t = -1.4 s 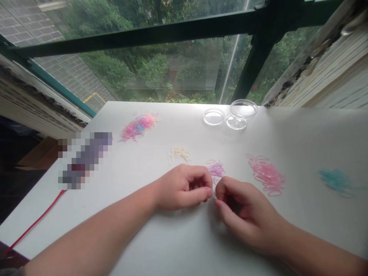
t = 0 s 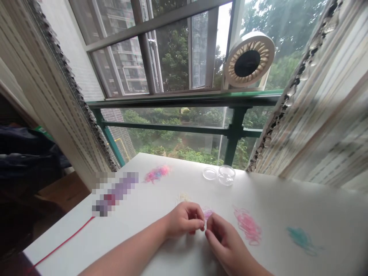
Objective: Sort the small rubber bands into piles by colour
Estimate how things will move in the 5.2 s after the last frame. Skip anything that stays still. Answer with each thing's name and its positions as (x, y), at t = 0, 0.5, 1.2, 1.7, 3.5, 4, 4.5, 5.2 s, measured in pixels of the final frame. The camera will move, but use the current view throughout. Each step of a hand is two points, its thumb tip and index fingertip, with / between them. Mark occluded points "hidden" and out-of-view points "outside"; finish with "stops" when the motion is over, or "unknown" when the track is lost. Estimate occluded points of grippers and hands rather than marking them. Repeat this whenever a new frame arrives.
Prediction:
pale yellow rubber band: (205, 228) (206, 211) (187, 197) hidden hidden hidden hidden hidden
pale yellow rubber band: hidden hidden hidden hidden hidden (182, 195) (190, 211) (204, 240)
left hand: (206, 225)/(203, 225) (207, 210)/(202, 211) (184, 201)/(183, 202) (177, 195)/(178, 195) (155, 181)/(158, 181) (179, 196)/(181, 195) (206, 239)/(208, 236) (200, 241)/(203, 241)
right hand: (206, 232)/(211, 237) (208, 260)/(214, 263) (216, 274)/outside (217, 268)/(223, 268) unknown

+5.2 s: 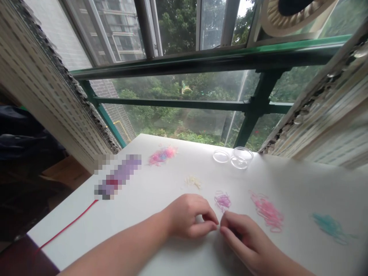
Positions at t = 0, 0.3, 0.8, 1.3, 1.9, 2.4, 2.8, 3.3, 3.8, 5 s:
pale yellow rubber band: (219, 226) (219, 229) (219, 228) (218, 230) (217, 231) (216, 231) (215, 230) (196, 185) hidden hidden
left hand: (216, 228)/(218, 228) (216, 231)/(218, 227) (215, 228)/(217, 228) (212, 229)/(215, 230) (211, 232)/(214, 231) (211, 230)/(213, 230) (209, 229)/(213, 230) (192, 186)/(194, 187) (173, 171)/(177, 169) (173, 150)/(175, 150)
right hand: (222, 231)/(231, 244) (223, 229)/(231, 242) (221, 233)/(231, 245) (221, 233)/(231, 244) (220, 234)/(229, 244) (221, 236)/(228, 244) (222, 237)/(227, 245) (222, 237)/(228, 245) (221, 237)/(228, 245) (219, 235)/(223, 241)

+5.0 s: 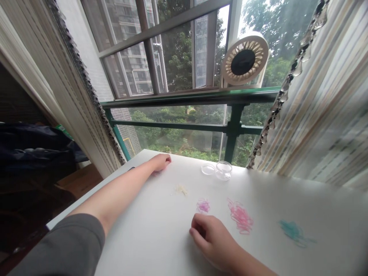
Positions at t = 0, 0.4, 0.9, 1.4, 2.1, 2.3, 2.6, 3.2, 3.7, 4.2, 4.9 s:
pale yellow rubber band: hidden hidden (177, 183) (191, 219) (193, 224) (192, 210) (186, 194) (181, 188) hidden hidden hidden
pale yellow rubber band: hidden hidden hidden hidden hidden hidden (172, 218) (172, 218) (172, 218) (174, 212) (180, 191)
left hand: (168, 163)/(171, 163) (166, 160)/(166, 161) (178, 182)/(177, 183) (190, 215)/(194, 221) (193, 219)/(197, 225) (190, 208)/(194, 212) (185, 193)/(188, 194) (178, 188)/(181, 188) (174, 211)/(176, 203) (172, 212)/(173, 214) (178, 190)/(178, 191)

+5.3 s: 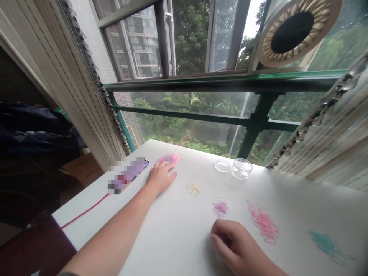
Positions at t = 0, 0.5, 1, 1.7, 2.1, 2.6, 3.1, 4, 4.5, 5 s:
pale yellow rubber band: hidden hidden (175, 171) (193, 187) hidden hidden hidden hidden hidden hidden
left hand: (175, 173)/(175, 168) (177, 174)/(176, 167) (174, 171)/(174, 170) (191, 187)/(192, 187) (171, 169)/(173, 168) (174, 170)/(174, 170) (173, 170)/(169, 168) (173, 169)/(173, 170) (190, 180)/(192, 181) (197, 194)/(200, 180)

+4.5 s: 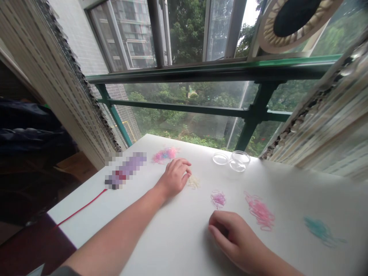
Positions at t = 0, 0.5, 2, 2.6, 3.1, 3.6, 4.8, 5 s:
small bunch of pink and purple rubber bands: hidden hidden hidden hidden (164, 158) (178, 168) (214, 203) (215, 202)
left hand: (188, 174)/(190, 174) (195, 188)/(198, 173) (160, 167)/(163, 164) (159, 163)/(160, 164) (165, 157)/(165, 159) (179, 164)/(180, 165) (217, 198)/(219, 202) (217, 199)/(218, 201)
right hand: (214, 229)/(218, 237) (214, 230)/(219, 238) (213, 232)/(220, 238) (213, 231)/(220, 239) (213, 231)/(219, 238) (214, 232)/(219, 239) (209, 219)/(219, 225) (214, 212)/(226, 225)

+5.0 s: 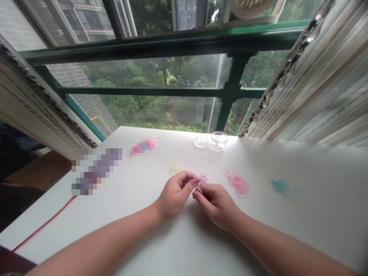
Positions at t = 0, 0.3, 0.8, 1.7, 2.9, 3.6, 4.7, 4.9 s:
small bunch of pink and purple rubber bands: (197, 185) (191, 176) (185, 172) (192, 173) hidden (172, 178) (164, 176) (164, 176)
left hand: (198, 182)/(200, 183) (190, 174)/(193, 174) (185, 171)/(187, 170) (192, 174)/(192, 169) (191, 155)/(176, 158) (172, 178)/(169, 186) (164, 175)/(162, 184) (164, 175)/(162, 184)
right hand: (196, 195)/(208, 203) (199, 197)/(208, 207) (276, 188)/(289, 200) (265, 229)/(283, 245) (277, 232)/(295, 246) (242, 181)/(236, 181) (210, 178)/(205, 177) (213, 175)/(205, 169)

